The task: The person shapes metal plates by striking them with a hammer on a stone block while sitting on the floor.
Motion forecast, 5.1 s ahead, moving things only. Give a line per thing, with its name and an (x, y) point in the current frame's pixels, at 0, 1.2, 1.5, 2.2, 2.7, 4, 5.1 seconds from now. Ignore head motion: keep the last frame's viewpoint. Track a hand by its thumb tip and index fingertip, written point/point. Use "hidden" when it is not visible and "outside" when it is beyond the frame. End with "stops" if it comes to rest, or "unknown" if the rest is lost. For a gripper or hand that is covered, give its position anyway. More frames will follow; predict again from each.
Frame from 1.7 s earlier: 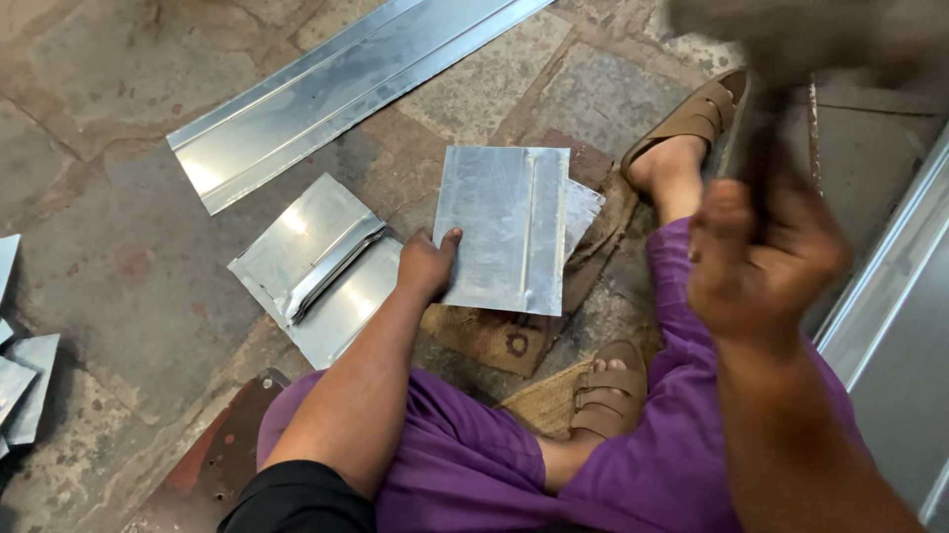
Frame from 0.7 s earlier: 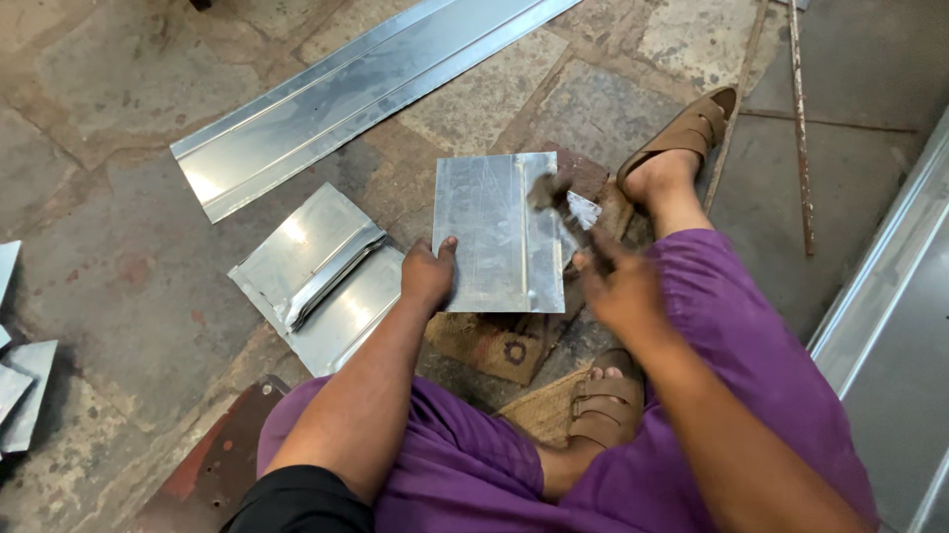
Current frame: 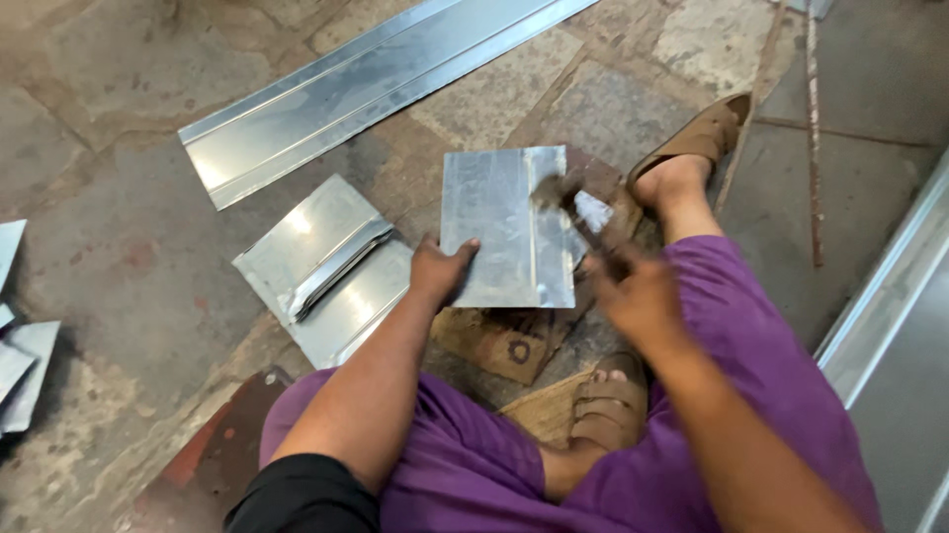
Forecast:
ball-peen hammer: (587, 232) (580, 258) (814, 144) (791, 155) (652, 227) (667, 351) (662, 327)
ridged metal plate: (507, 227) (520, 210) (522, 210) (520, 207) (513, 209) (508, 216) (525, 253)
left hand: (473, 240)/(448, 239) (485, 227)/(449, 221) (484, 225)/(446, 220) (481, 222)/(448, 219) (476, 221)/(443, 220) (465, 212)/(464, 212) (477, 239)/(457, 249)
right hand: (586, 260)/(601, 230) (590, 272)/(606, 252) (747, 214)/(753, 214) (771, 234)/(741, 241) (657, 247)/(658, 261) (655, 342)/(655, 360) (647, 329)/(647, 335)

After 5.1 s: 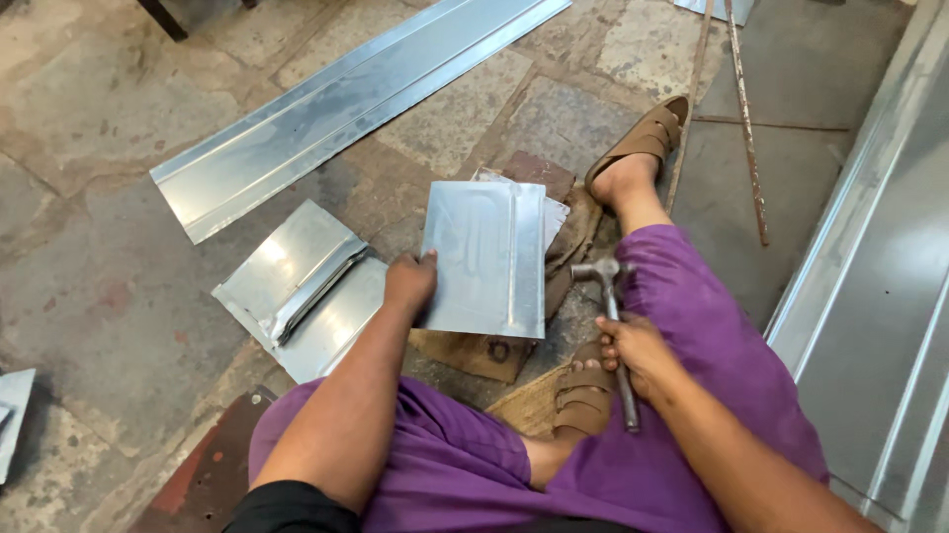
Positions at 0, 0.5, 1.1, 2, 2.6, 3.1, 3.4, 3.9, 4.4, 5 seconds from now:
ball-peen hammer: (612, 314) (762, 145) (680, 112) (533, 202) (591, 182) (702, 136) (537, 217) (590, 194) (736, 158) (741, 152)
ridged metal plate: (483, 259) (481, 260) (478, 256) (475, 251) (477, 248) (478, 248) (475, 248) (477, 238) stops
right hand: (599, 317)/(601, 323) (687, 152)/(692, 156) (638, 139)/(649, 113) (546, 215)/(553, 181) (575, 209)/(579, 181) (650, 174)/(662, 144) (546, 232)/(554, 202) (582, 225)/(581, 200) (662, 186)/(650, 187) (683, 185)/(670, 201)

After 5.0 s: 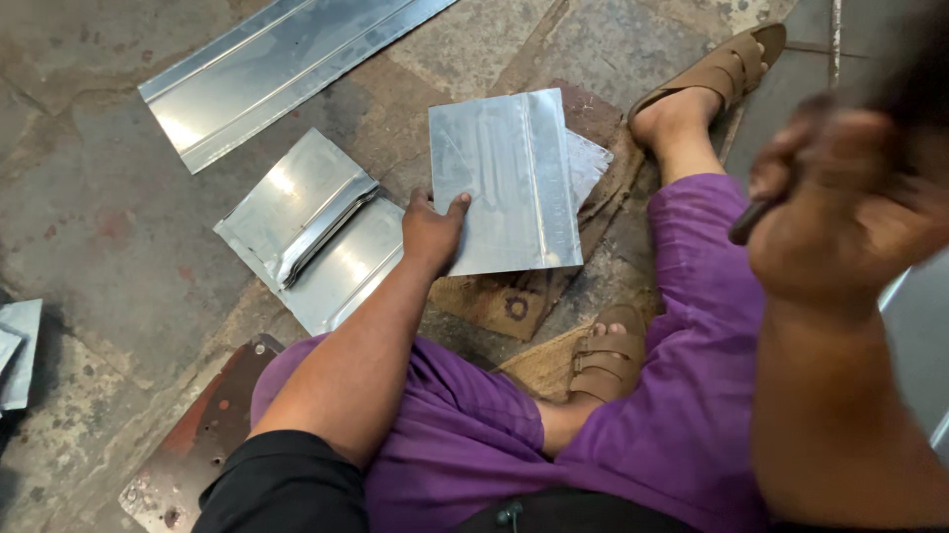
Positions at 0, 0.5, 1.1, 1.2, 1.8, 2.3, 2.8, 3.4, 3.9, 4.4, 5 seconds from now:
ball-peen hammer: (890, 104) (683, 105) (616, 147) (711, 80) (611, 147) (567, 211) (643, 211) (653, 224) (710, 169) (588, 255) (600, 250)
ridged metal plate: (504, 184) (501, 183) (501, 179) (505, 179) (495, 177) (488, 170) (489, 170) (485, 167) (479, 164) (469, 168) (402, 152)
left hand: (465, 197)/(436, 198) (463, 194)/(435, 195) (462, 194)/(431, 193) (462, 194)/(430, 193) (460, 191)/(427, 190) (455, 188)/(424, 191) (452, 188)/(420, 192) (448, 187)/(415, 191) (442, 186)/(413, 191) (433, 187)/(406, 189) (364, 190)/(372, 197)
right hand: (789, 149)/(762, 167) (664, 165)/(681, 152) (617, 200)/(633, 170) (689, 164)/(703, 169) (613, 197)/(633, 167) (575, 240)/(590, 205) (619, 235)/(626, 219) (630, 245)/(643, 217) (673, 238)/(692, 201) (601, 279)/(603, 242) (587, 263)/(609, 201)

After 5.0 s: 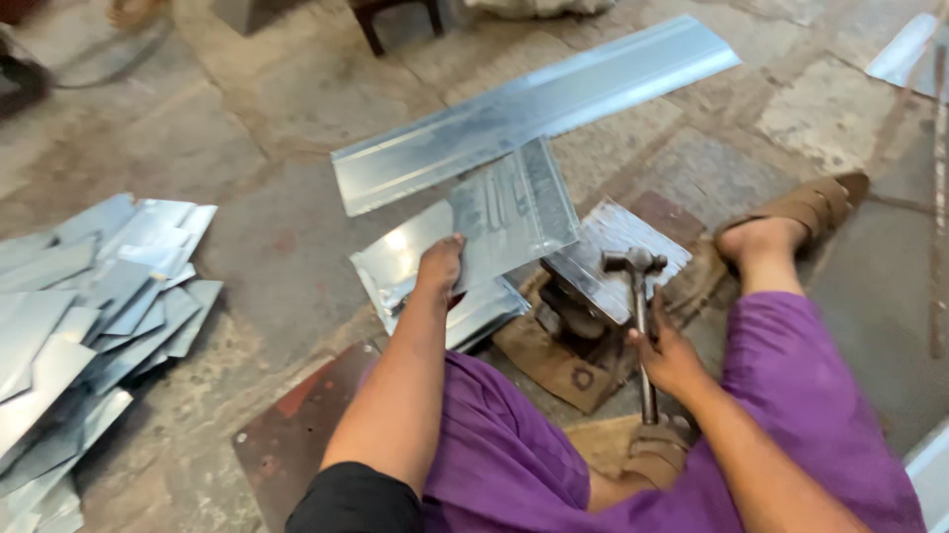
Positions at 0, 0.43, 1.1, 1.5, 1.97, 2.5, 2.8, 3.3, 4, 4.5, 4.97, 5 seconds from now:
ridged metal plate: (497, 219) (418, 215) (90, 205) (90, 205) (90, 205) (90, 205) (90, 205) (90, 205) hidden hidden hidden hidden
ridged metal plate: (397, 264) (397, 264) (397, 264) (397, 264) (397, 264) (419, 225) (420, 234) (438, 211) (668, 257) (716, 295) (598, 253) (587, 246)
left hand: (460, 233)/(464, 241) (349, 241)/(359, 246) (283, 200)/(309, 206) (453, 198)/(452, 212) (444, 242)/(444, 234) (437, 260)/(438, 262) (435, 266)/(437, 270) (454, 248)/(447, 239) (616, 242)/(609, 245) (634, 246)/(609, 229) (552, 237)/(522, 237) (543, 232)/(515, 233)
right hand: (632, 333)/(661, 284) (633, 329)/(645, 295) (682, 317)/(699, 296) (693, 323)/(709, 322) (696, 310)/(704, 310) (694, 315)/(697, 307) (693, 317)/(696, 308) (692, 312)/(696, 301) (657, 320)/(679, 266) (710, 346)/(704, 294) (680, 307)/(691, 297) (681, 308)/(690, 299)

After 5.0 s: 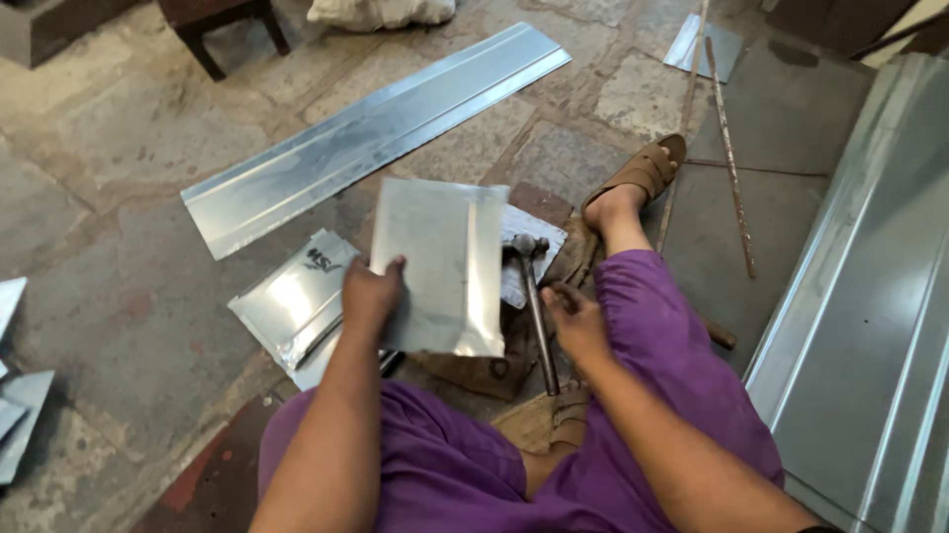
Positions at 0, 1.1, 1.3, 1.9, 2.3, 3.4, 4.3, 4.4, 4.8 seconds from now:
ball-peen hammer: (532, 296) (760, 194) (536, 284) (569, 268) (692, 179) (546, 238) (700, 122) (745, 192) (551, 239)
ridged metal plate: (439, 266) (423, 233) (419, 230) (425, 230) (423, 231) (429, 235) (432, 242) stops
left hand: (402, 260)/(375, 266) (405, 237)/(394, 236) (406, 236)/(397, 236) (407, 233)/(401, 233) (406, 231)/(401, 232) (409, 233)/(403, 233) (423, 241)/(406, 235) (423, 242)/(406, 235) (421, 249)/(404, 234)
right hand: (539, 298)/(545, 289) (648, 208)/(655, 195) (558, 302)/(561, 273) (567, 293)/(576, 280) (694, 212)/(680, 210) (556, 265)/(562, 267) (686, 185)/(679, 203) (758, 186)/(718, 196) (549, 269)/(557, 267)

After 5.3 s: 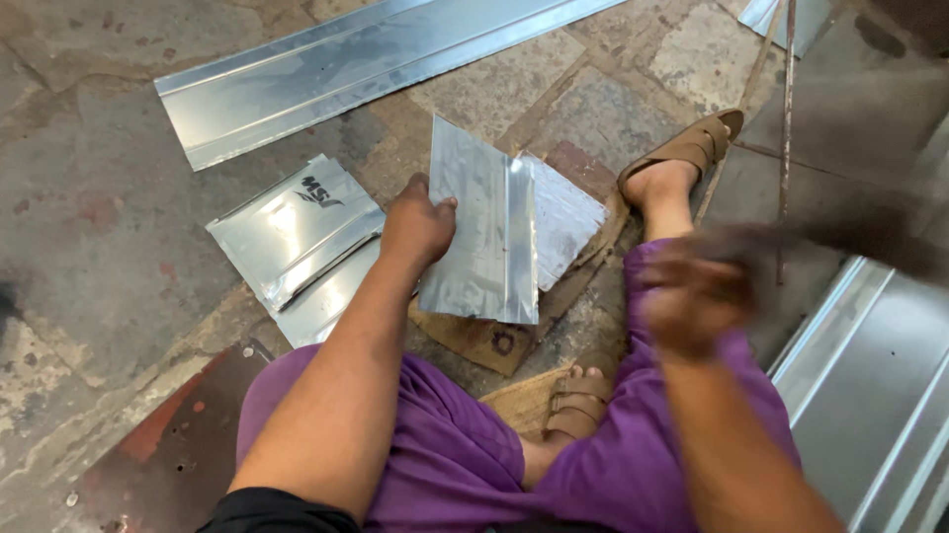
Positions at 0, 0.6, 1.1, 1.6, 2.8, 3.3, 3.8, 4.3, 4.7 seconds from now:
ball-peen hammer: (793, 237) (886, 240) (776, 126) (583, 227) (757, 170) (859, 143) (662, 167) (588, 242) (861, 218)
left hand: (451, 199)/(428, 184) (445, 194)/(426, 185) (449, 194)/(426, 184) (445, 201)/(420, 189) (437, 197)/(421, 192) (434, 199)/(419, 192) (428, 198)/(412, 191) stops
right hand: (704, 263)/(703, 231) (900, 242)/(825, 232) (742, 212)/(722, 241) (592, 247)/(594, 244) (692, 230)/(682, 216) (806, 186)/(773, 183) (668, 209)/(662, 222) (594, 269)/(596, 259) (826, 236)/(784, 243)

